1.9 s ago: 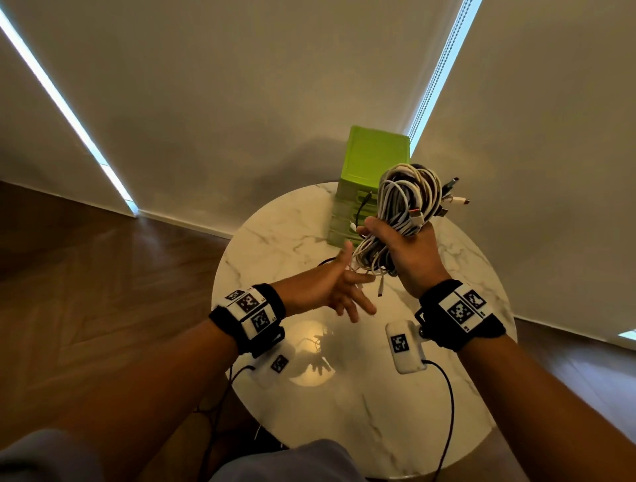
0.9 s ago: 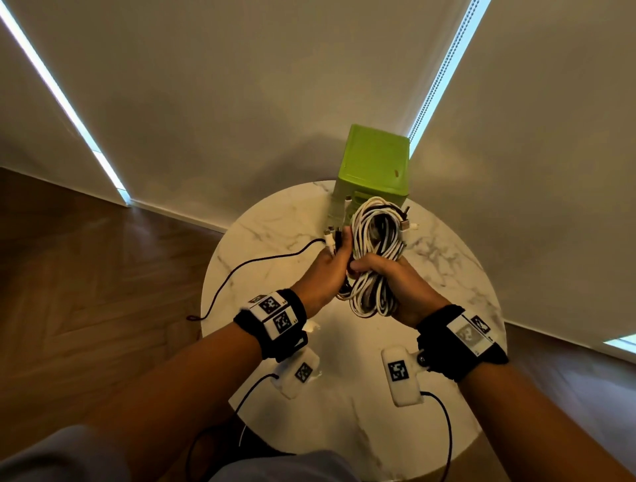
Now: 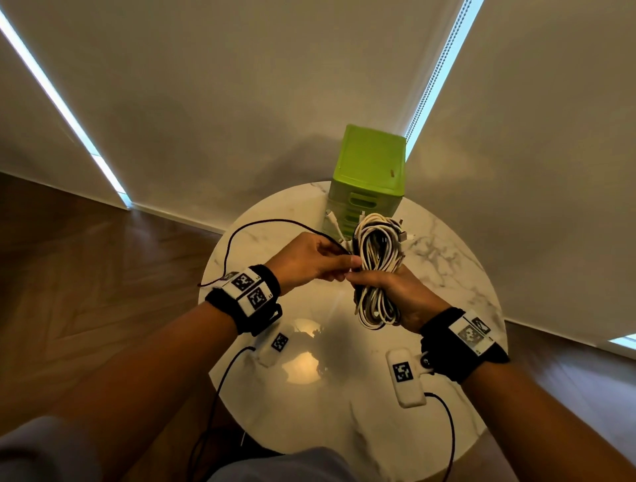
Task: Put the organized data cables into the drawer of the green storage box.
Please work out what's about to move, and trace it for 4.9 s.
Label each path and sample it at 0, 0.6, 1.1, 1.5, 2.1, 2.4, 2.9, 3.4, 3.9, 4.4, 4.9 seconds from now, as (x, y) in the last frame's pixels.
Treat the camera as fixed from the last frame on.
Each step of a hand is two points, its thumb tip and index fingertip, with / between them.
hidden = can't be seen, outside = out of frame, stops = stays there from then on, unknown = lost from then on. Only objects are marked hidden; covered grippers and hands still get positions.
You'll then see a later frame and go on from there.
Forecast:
bundle of white and black data cables: (377, 268) (388, 271) (377, 272) (391, 260) (386, 267) (364, 270) (365, 271) (389, 242) (392, 263) (361, 267) (372, 250)
left hand: (358, 258)/(355, 263) (346, 231)/(347, 235) (357, 200)/(378, 216) (346, 234)/(354, 239) (324, 240)/(316, 236) (331, 220)/(320, 210) (335, 206)/(349, 192) (344, 271)/(344, 312) (319, 251)/(321, 244) (337, 204)/(361, 212) (329, 185)/(350, 202)
right hand: (349, 274)/(345, 263) (360, 274)/(362, 273) (346, 275)/(343, 259) (363, 252)/(360, 258) (359, 269)/(350, 269) (335, 273)/(335, 245) (338, 279)/(336, 276) (362, 233)/(354, 248) (364, 268)/(361, 279) (329, 276)/(331, 254) (347, 253)/(347, 244)

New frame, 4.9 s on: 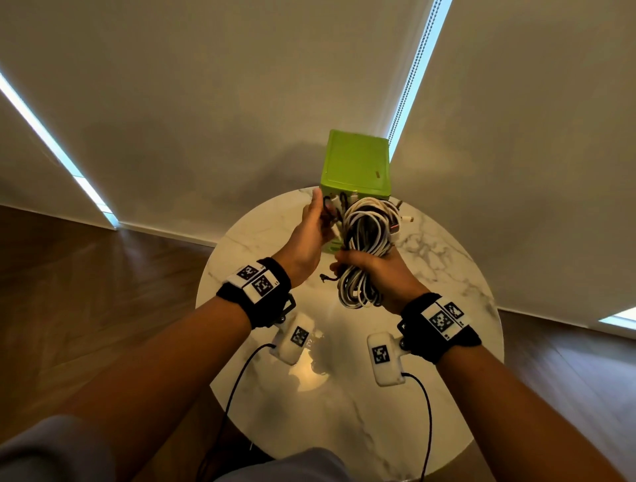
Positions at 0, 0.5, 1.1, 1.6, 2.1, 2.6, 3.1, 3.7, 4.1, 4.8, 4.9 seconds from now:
bundle of white and black data cables: (364, 250) (381, 258) (367, 266) (380, 257) (357, 285) (366, 295) (395, 279) (398, 296) (387, 312) (341, 269) (336, 267)
translucent drawer with green handle: (335, 247) (335, 247) (335, 247) (335, 247) (335, 247) (335, 247) (335, 247) (369, 231) (347, 271) (330, 286) (330, 286)
left hand: (317, 191)/(339, 206) (330, 261)/(324, 263) (345, 259)/(355, 254) (367, 263)/(371, 246) (389, 273)/(342, 235) (387, 281)/(368, 258) (335, 250)/(338, 252) (335, 261)/(346, 268) (327, 303)/(337, 307) (308, 286)/(307, 281) (306, 289)/(305, 283)
right hand: (339, 255)/(339, 247) (353, 261)/(353, 257) (348, 274)/(344, 263) (358, 261)/(356, 247) (337, 291)/(333, 276) (347, 303)/(346, 279) (377, 282)/(380, 269) (379, 301)/(381, 292) (367, 320)/(370, 310) (326, 276)/(328, 274) (321, 273)/(323, 270)

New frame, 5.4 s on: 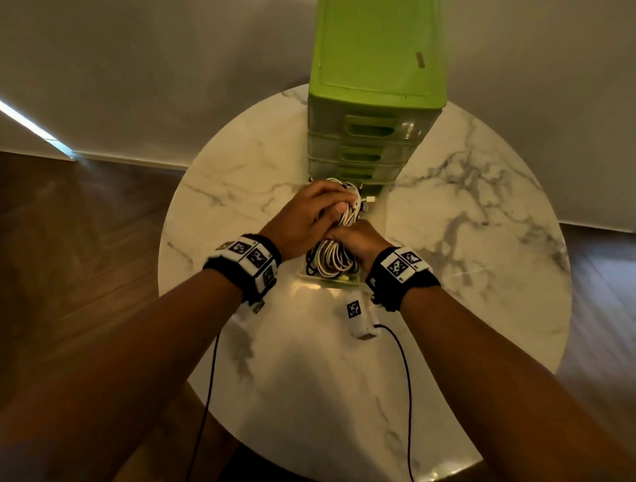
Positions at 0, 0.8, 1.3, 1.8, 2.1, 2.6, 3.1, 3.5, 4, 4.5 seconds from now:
bundle of white and black data cables: (335, 231) (334, 228) (336, 230) (340, 225) (340, 223) (341, 221) (341, 203) (348, 193) (352, 193) hidden
translucent drawer with green handle: (337, 250) (337, 250) (337, 250) (337, 250) (337, 250) (343, 233) (344, 220) (347, 208) (350, 203) (348, 194)
left hand: (340, 205)/(351, 197) (335, 213)/(346, 196) (343, 213)/(340, 203) (330, 208)/(326, 198) (334, 209)/(330, 203) (334, 200)/(316, 144) (336, 176)/(313, 133) (330, 173)/(315, 132) (332, 177)/(314, 137) (326, 188)/(303, 150)
right hand: (318, 233)/(323, 224) (338, 235)/(359, 211) (339, 236)/(354, 216) (325, 282)/(345, 210) (327, 286)/(345, 213) (339, 279)/(349, 204) (345, 240)/(354, 199) (359, 223)/(358, 197) (385, 211)/(406, 182) (373, 195)/(392, 172)

